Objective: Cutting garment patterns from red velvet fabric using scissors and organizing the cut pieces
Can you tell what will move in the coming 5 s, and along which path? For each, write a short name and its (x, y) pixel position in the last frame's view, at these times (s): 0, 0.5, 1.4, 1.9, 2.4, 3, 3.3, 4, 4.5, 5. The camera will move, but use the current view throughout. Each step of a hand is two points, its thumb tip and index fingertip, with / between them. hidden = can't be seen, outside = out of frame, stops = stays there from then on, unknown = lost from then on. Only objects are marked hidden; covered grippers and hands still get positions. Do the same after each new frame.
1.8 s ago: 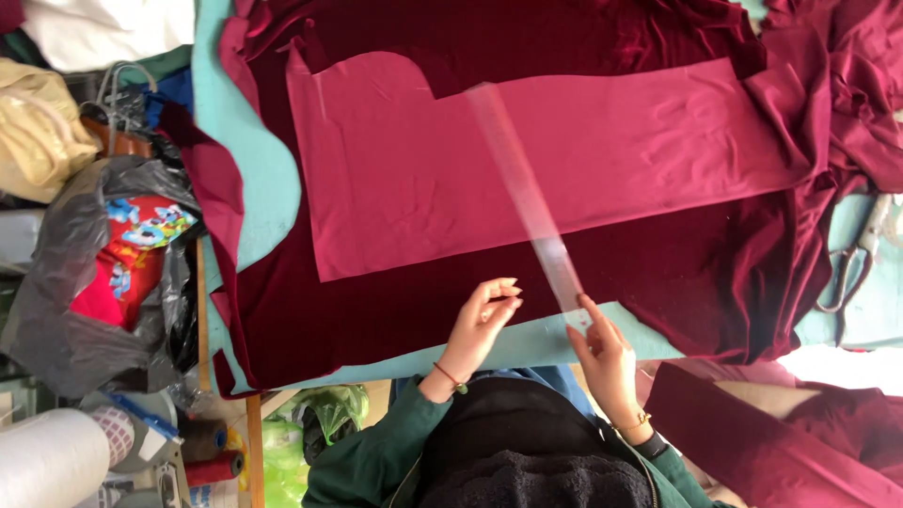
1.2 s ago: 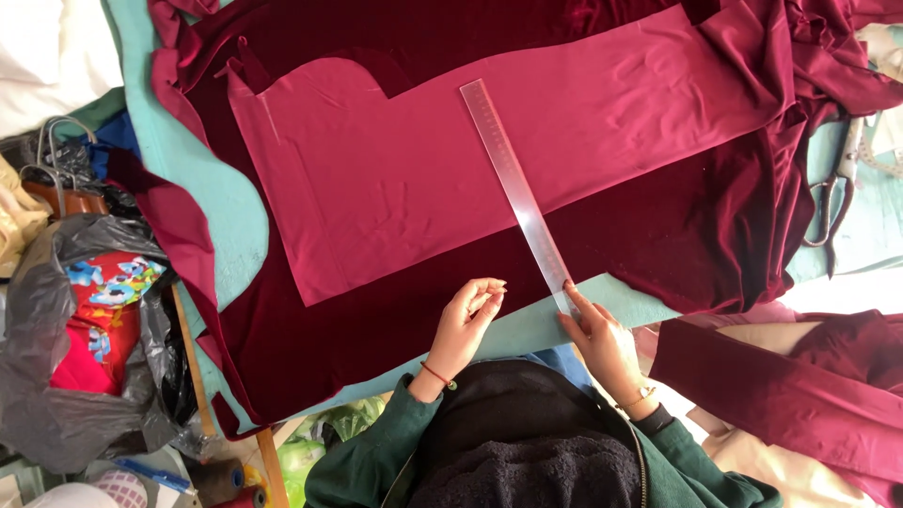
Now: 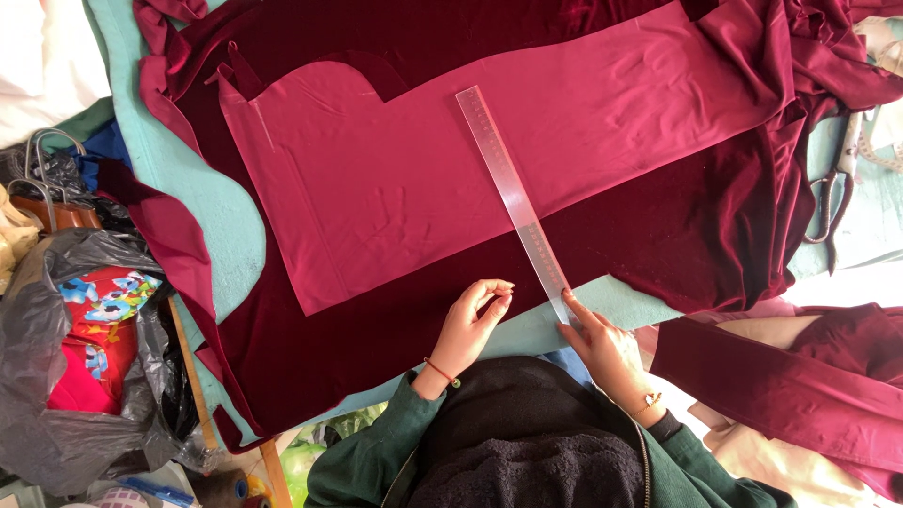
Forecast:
left hand: (511, 298)/(511, 285) (512, 298)/(511, 286) (488, 311)/(474, 259) stops

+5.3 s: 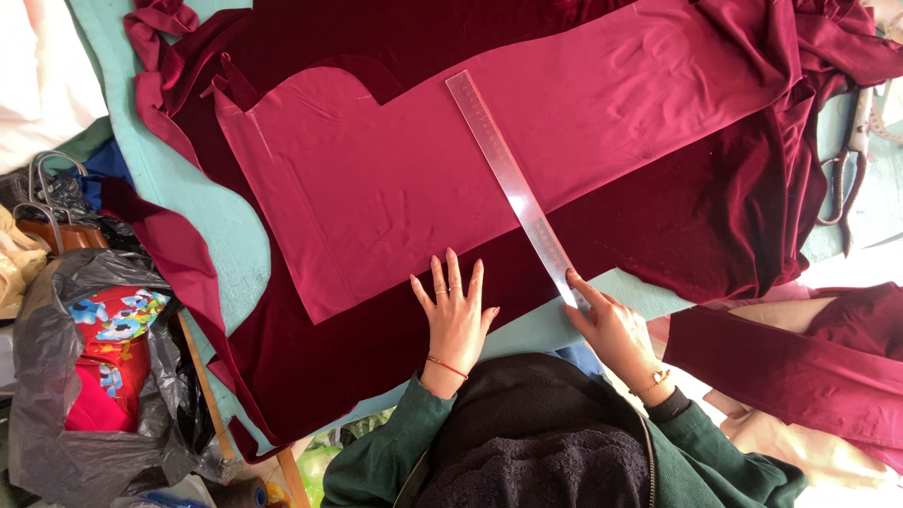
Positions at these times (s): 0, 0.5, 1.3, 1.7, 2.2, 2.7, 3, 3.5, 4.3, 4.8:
clear plastic ruler: (547, 250) (549, 251) (562, 250) (580, 269) (634, 274) (627, 245) stops
large red dress panel cutout: (480, 157) (480, 157) (480, 157) (480, 157) (496, 144) (504, 140) (505, 138) (506, 133) (538, 106) (578, 106)
left hand: (494, 311)/(479, 262) (494, 311)/(478, 262) (492, 310)/(477, 262) (451, 297)/(417, 270) (330, 325)/(321, 323) (315, 314)/(303, 325) (330, 285)/(323, 297) (290, 303)/(303, 327) (629, 125)/(619, 107) (539, 170)/(520, 151)
right hand: (567, 312)/(567, 277) (570, 316)/(570, 282) (583, 311)/(587, 269) (638, 293)/(634, 292) (661, 226)/(677, 233) (748, 129)/(741, 118) (750, 97)/(738, 104) (770, 55)/(758, 70) (745, 68)/(728, 69) (728, 66)/(730, 59)

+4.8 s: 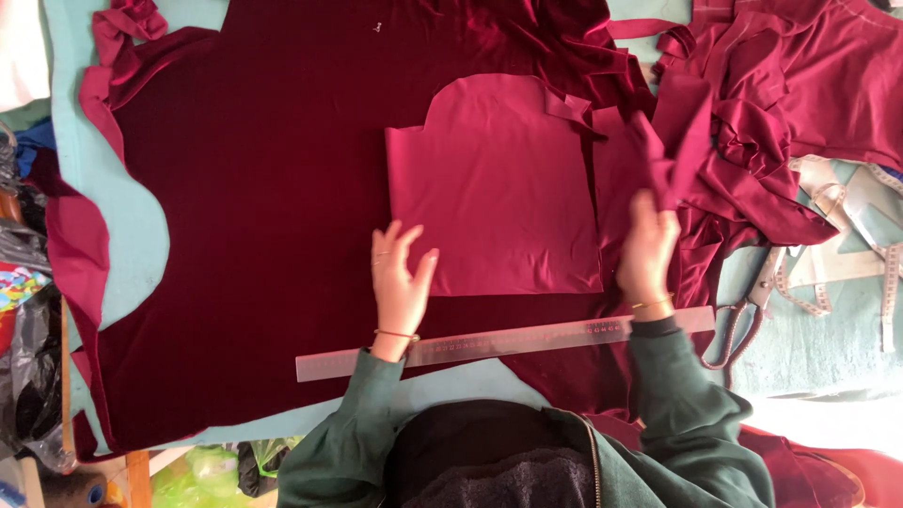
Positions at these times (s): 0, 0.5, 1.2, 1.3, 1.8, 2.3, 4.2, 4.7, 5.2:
clear plastic ruler: (508, 340) (508, 340) (508, 340) (508, 340) (506, 349) (499, 349) (494, 400) (515, 390) (515, 390)
large red dress panel cutout: (501, 198) (469, 209) (553, 196) (596, 137) hidden hidden hidden hidden hidden
left hand: (435, 252)/(419, 230) (418, 248)/(387, 231) (526, 293)/(528, 268) (498, 301)/(503, 282) (499, 372)/(489, 341) (487, 365)/(470, 355) (490, 411)/(472, 391) (530, 382)/(513, 322) (334, 325)/(331, 303)
right hand: (639, 201)/(642, 194) (528, 234)/(543, 205) (567, 173)/(570, 171) outside (764, 118)/(757, 141) (728, 267)/(735, 280) unknown

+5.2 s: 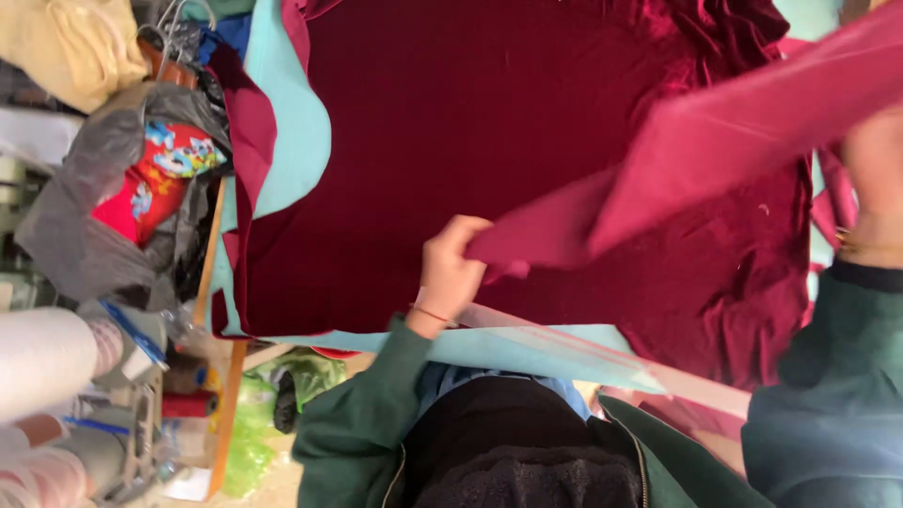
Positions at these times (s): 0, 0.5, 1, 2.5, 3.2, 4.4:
clear plastic ruler: (600, 356) (598, 366) (714, 350) outside stops
red sleeve cutout: (684, 155) (495, 218) (459, 226) (476, 215) stops
left hand: (486, 251)/(496, 226) (373, 219)/(372, 209) (332, 210)/(323, 207) (478, 236)/(459, 207) stops

